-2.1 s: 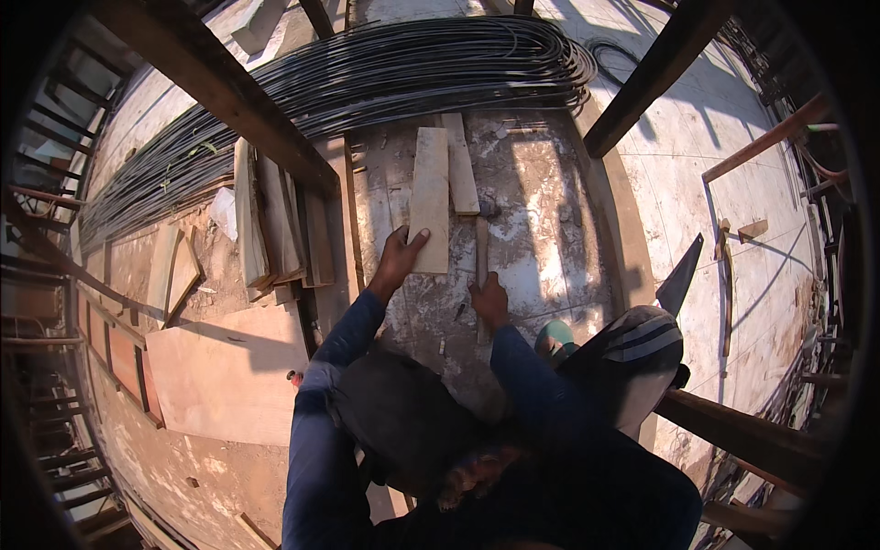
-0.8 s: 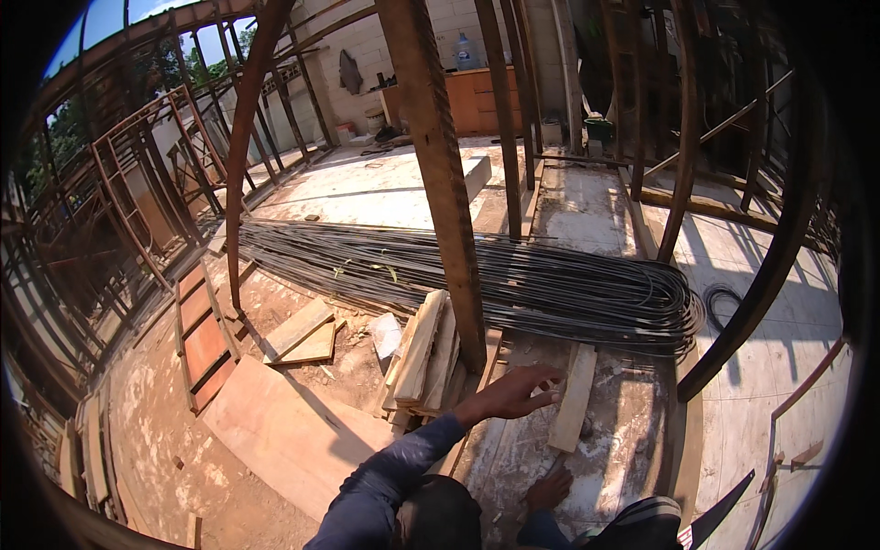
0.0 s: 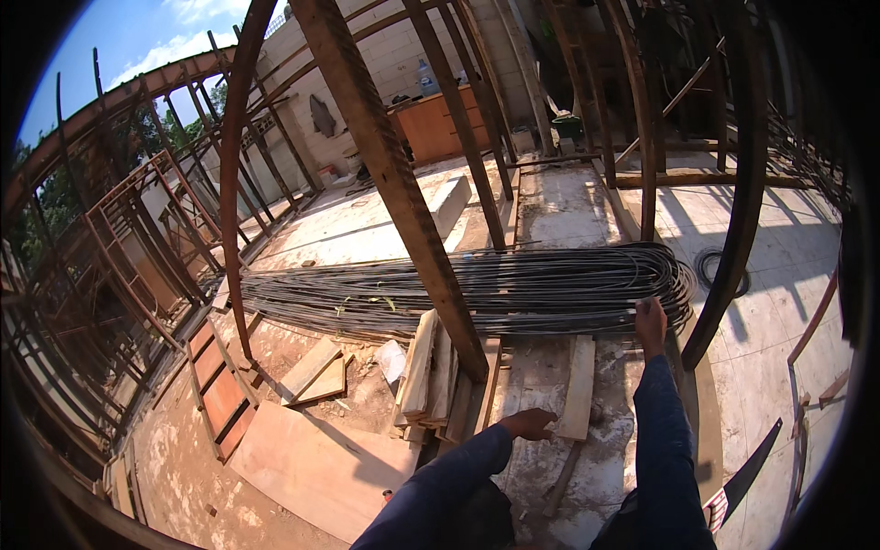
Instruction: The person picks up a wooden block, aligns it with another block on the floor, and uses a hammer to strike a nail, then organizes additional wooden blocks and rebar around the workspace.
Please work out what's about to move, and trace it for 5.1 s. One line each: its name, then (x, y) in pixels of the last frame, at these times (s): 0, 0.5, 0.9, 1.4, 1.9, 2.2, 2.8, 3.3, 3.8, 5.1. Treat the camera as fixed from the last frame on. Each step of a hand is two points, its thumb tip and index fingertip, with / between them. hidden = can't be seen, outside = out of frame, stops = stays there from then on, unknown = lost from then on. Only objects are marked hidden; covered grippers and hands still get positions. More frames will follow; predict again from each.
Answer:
left hand: (553, 435)/(559, 416) (550, 400)/(552, 388) (537, 440)/(539, 425) (525, 435)/(527, 419) (541, 436)/(544, 421) (540, 437)/(541, 422) (531, 437)/(532, 420) (536, 438)/(536, 422) stops
right hand: (642, 307)/(647, 309) (677, 328)/(688, 327) (655, 347)/(664, 338) (647, 343)/(648, 333) (659, 349)/(667, 343) (659, 351)/(666, 342) (648, 353)/(654, 347) (655, 356)/(665, 349) stops

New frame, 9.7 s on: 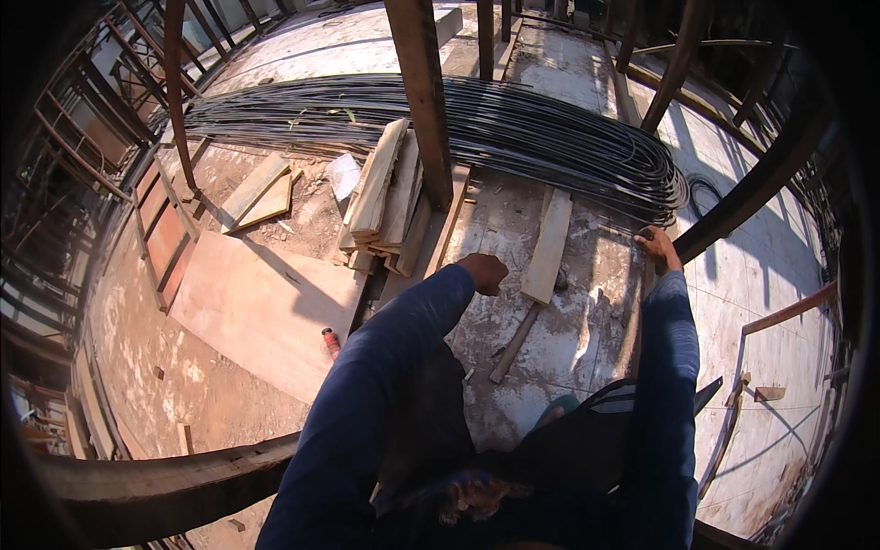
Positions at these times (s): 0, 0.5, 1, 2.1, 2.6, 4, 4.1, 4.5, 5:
pair of wooden planks: (378, 179) (378, 179) (378, 179) (378, 179) (358, 166) (320, 152) (320, 152) (339, 143) (381, 169)
left hand: (497, 293)/(498, 277) (495, 294)/(496, 278) (493, 295)/(494, 279) (406, 187)/(368, 177) (356, 200)/(340, 197) (313, 195)/(335, 174) (312, 197)/(335, 174) (334, 188)/(348, 175) (387, 211)/(360, 196)

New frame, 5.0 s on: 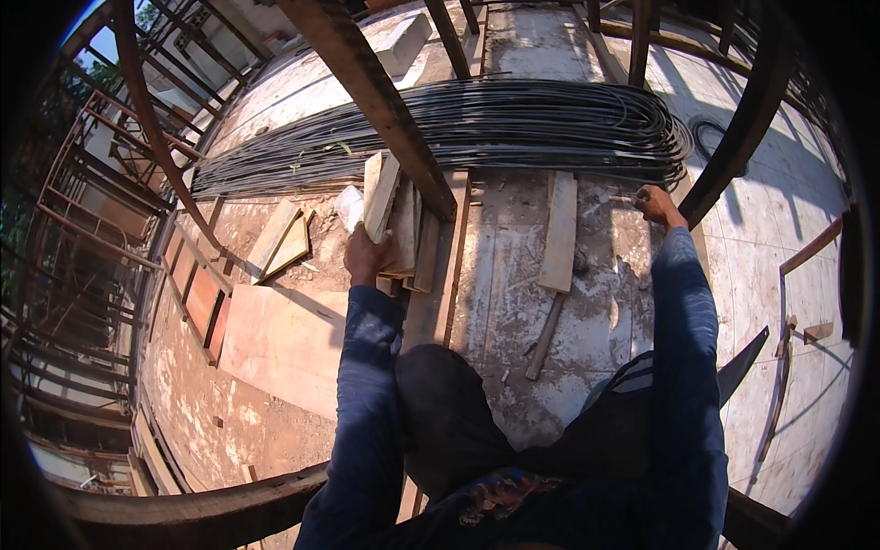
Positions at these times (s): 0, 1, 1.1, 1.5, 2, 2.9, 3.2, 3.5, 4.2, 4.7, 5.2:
left hand: (393, 235)/(365, 226) (413, 208)/(396, 188) (441, 200)/(435, 176) (506, 250)/(507, 235) (497, 291)/(498, 272) (500, 294)/(501, 275) (493, 292)/(493, 275) (497, 288)/(496, 273) stops
right hand: (634, 202)/(640, 199) (626, 202)/(631, 197) (629, 205)/(634, 197) (620, 205)/(625, 197) (621, 201)/(627, 196) (628, 203)/(639, 199) (616, 211)/(621, 207) (613, 213)/(621, 208) (601, 211)/(608, 209) (619, 212)/(625, 213) (618, 214)/(624, 214)

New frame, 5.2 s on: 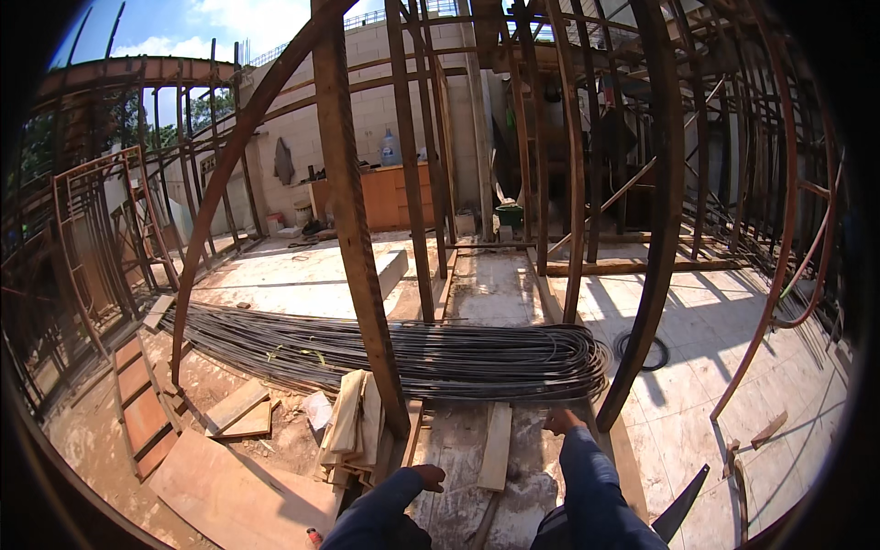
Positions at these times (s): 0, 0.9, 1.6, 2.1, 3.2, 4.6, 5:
right hand: (545, 428)/(551, 427) (551, 420)/(555, 416) (557, 412)/(559, 410) (557, 414)/(560, 414) (562, 412)/(564, 411) (553, 419)/(559, 420) (560, 421)/(567, 423)

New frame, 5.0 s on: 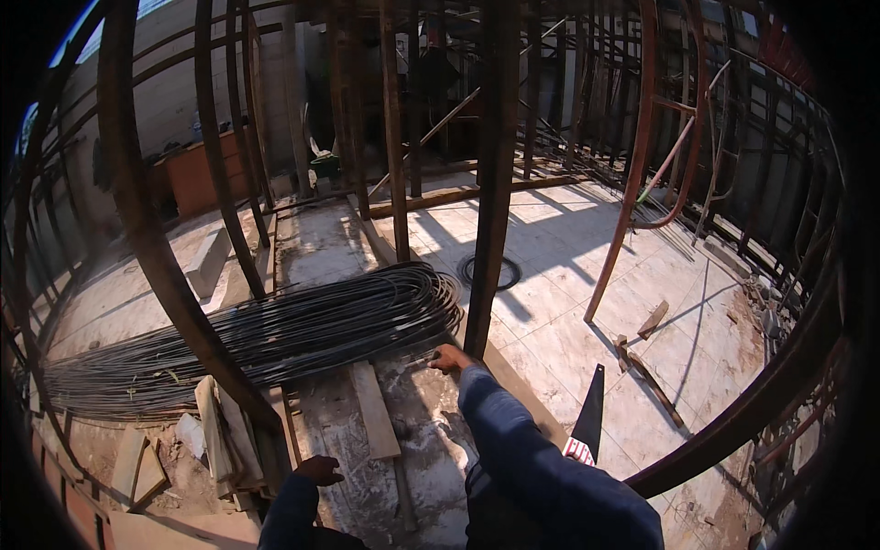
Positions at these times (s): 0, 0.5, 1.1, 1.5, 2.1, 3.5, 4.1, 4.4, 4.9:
left hand: (345, 479)/(337, 467) (342, 482)/(334, 470) (341, 480)/(333, 467) (342, 480)/(334, 467) (342, 481)/(334, 466) (340, 480)/(333, 467) (250, 432)/(237, 417) (236, 463)/(203, 442) (239, 445)/(206, 453)
right hand: (426, 365)/(435, 365) (424, 366)/(431, 361) (424, 364)/(430, 360) (425, 364)/(430, 361) (426, 364)/(430, 360) (424, 363)/(428, 358) (378, 344)/(400, 325) (367, 436)/(388, 412) (368, 449)/(380, 421)

